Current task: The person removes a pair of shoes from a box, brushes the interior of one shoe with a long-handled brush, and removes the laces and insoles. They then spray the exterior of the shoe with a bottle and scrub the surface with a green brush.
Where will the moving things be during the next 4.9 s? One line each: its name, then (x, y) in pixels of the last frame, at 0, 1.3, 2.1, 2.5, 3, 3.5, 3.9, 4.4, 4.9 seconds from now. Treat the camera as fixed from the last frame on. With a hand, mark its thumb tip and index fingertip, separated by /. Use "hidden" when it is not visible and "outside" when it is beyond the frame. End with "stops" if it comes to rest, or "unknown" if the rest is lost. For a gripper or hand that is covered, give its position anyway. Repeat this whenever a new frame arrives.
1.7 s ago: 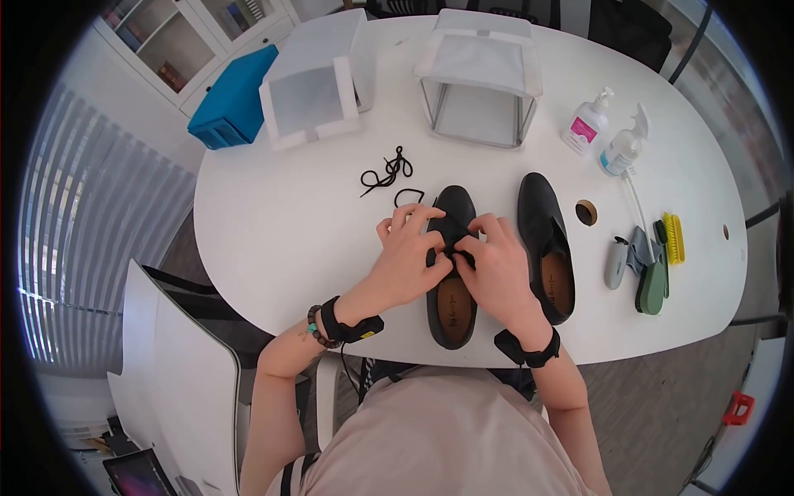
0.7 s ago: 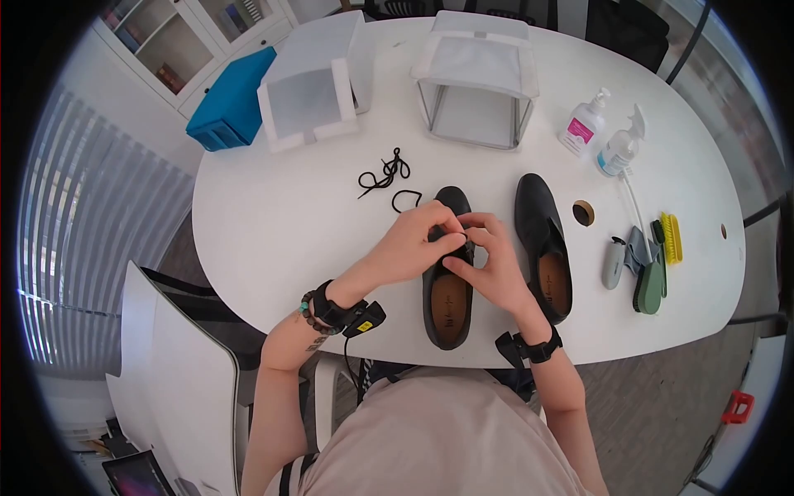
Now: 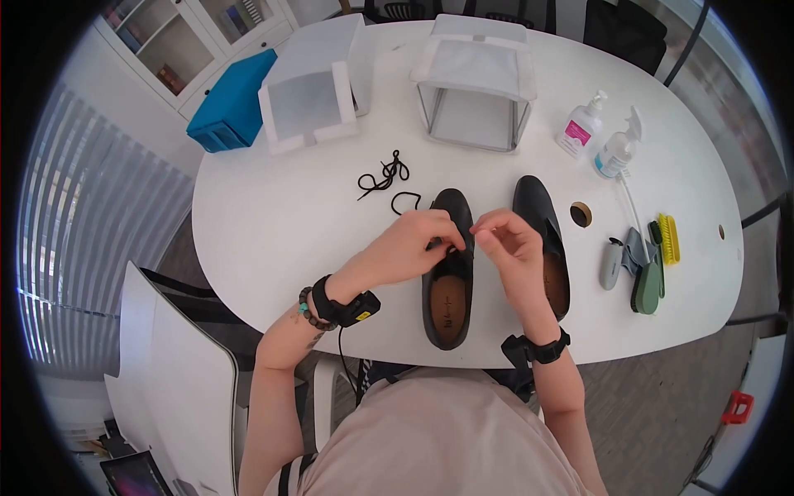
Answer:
black shoelace: (450, 247) (447, 254) (462, 248) (463, 251) (465, 249) (463, 259) (456, 243) (436, 218) (417, 206)
left hand: (448, 250)/(455, 245) (440, 270)/(447, 244) (449, 256)/(453, 250) (460, 245)/(466, 242) (457, 242)/(462, 238) (452, 242)/(460, 232) (455, 237)/(447, 232) (439, 211)/(436, 219) (410, 177)/(410, 199)
right hand: (473, 242)/(479, 226) (461, 274)/(459, 257) (464, 254)/(470, 246) (453, 265)/(467, 236) (458, 242)/(465, 228) (472, 281)/(475, 271) (469, 268)/(477, 259) (480, 266)/(485, 262) (475, 266)/(482, 262)

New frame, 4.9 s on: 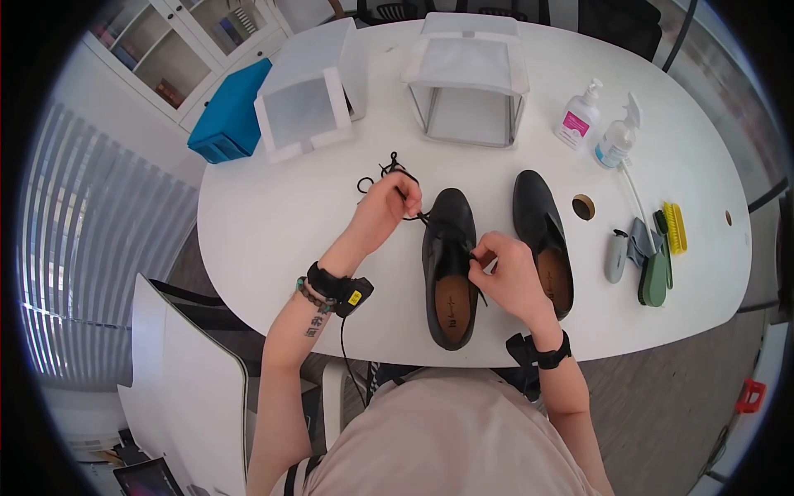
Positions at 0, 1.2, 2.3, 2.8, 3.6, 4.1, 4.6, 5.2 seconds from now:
black shoelace: (413, 208) (416, 217) (375, 235) (372, 224) (392, 226) (376, 230) (377, 230) (382, 218)
left hand: (405, 180)/(406, 202) (408, 195)/(415, 223) (359, 231)/(346, 220) (427, 238)/(426, 238) (397, 210)/(419, 240) (425, 240)/(427, 236) (386, 204)/(373, 213) (375, 237)/(385, 213)
right hand: (475, 266)/(482, 261) (468, 266)/(477, 259) (453, 242)/(453, 240) (458, 252)/(462, 237) (460, 259)/(463, 251) stops

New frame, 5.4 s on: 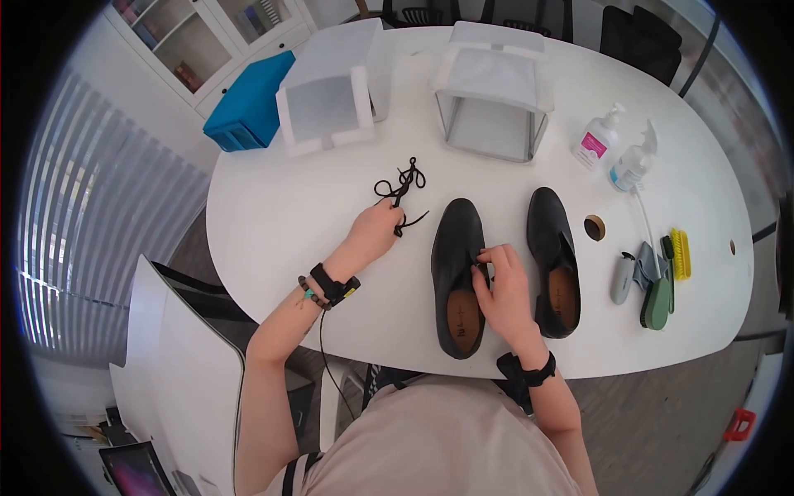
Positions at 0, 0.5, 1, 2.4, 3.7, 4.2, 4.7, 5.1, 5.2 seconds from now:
black shoelace: (401, 219) (396, 164) (410, 179) stops
left hand: (391, 231)/(397, 222) (390, 175)/(392, 163) (423, 232)/(429, 211) (451, 297)/(454, 272) (449, 260)/(443, 251) (455, 253)/(450, 246) (450, 241)/(441, 249) (453, 241)/(446, 232) (449, 243)/(446, 235)
right hand: (476, 272)/(483, 262) (475, 280)/(481, 261) (475, 283)/(479, 261) (531, 451)/outside (473, 301)/(483, 257) (474, 262)/(475, 246) (477, 247)/(485, 242) (489, 250)/(496, 242) (486, 252)/(492, 242)

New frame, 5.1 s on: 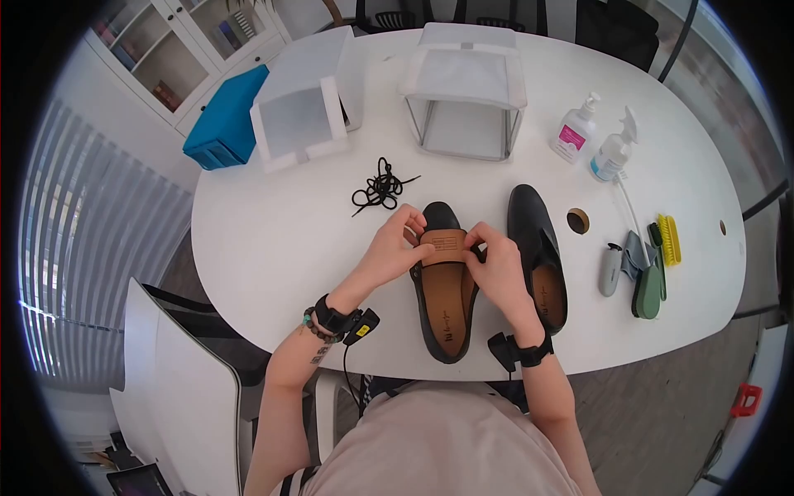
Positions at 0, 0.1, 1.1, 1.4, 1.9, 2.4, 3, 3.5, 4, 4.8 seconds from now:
left hand: (431, 246)/(423, 238) (426, 249)/(423, 241) (441, 304)/(447, 277) (444, 305)/(450, 281) stops
right hand: (468, 253)/(474, 244) (465, 255)/(470, 244) (463, 263)/(459, 244) (465, 274)/(464, 243) stops

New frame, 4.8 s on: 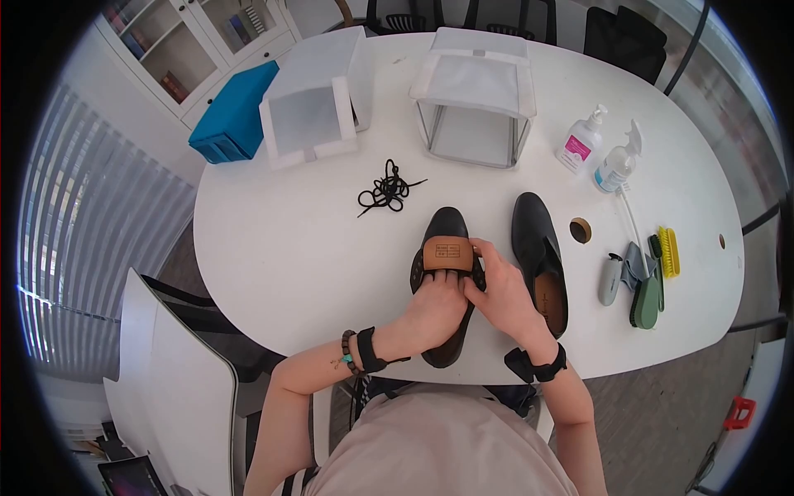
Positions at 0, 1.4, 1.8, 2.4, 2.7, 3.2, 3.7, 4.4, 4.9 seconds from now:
left hand: (450, 307)/(452, 289) (449, 307)/(452, 289) (450, 307)/(452, 289) (450, 306)/(452, 288) (450, 307)/(452, 289) (454, 310)/(454, 298) (432, 277)/(431, 236) (438, 269)/(443, 258) (438, 274)/(436, 258)

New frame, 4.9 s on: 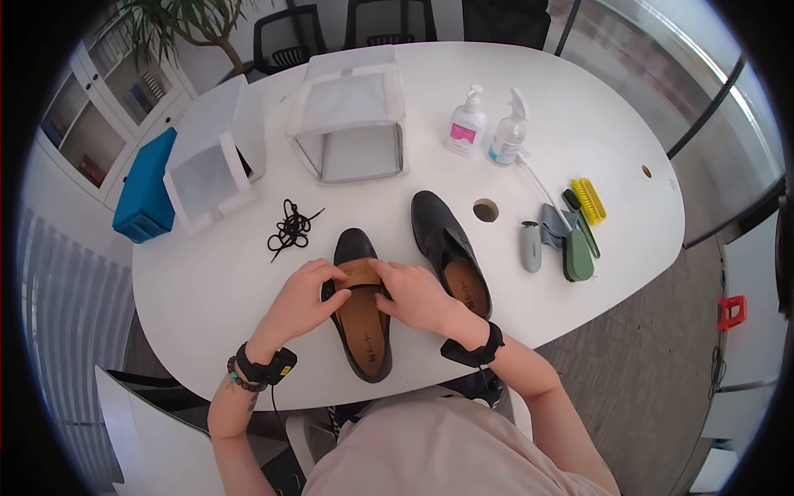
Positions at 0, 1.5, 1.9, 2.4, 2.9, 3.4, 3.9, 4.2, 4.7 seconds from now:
tan insole with blue underside: (363, 327) (362, 309) (363, 302) (369, 343) (318, 323) (270, 314) (263, 314) (272, 305) (268, 304)
left hand: (345, 294)/(340, 281) (371, 355)/(375, 345) (369, 360)/(378, 344) (364, 356)/(366, 349) (298, 302)/(305, 324) (229, 359)/(220, 344) (273, 341)/(270, 336) (293, 344)/(298, 337) (400, 324)/(420, 316)
right hand: (380, 297)/(375, 262) (383, 293)/(378, 263) (385, 301)/(374, 248) (393, 301)/(383, 253) (392, 299)/(375, 256) (391, 302)/(370, 260) (389, 305)/(368, 263) (387, 307)/(370, 263) (474, 263)/(481, 236)

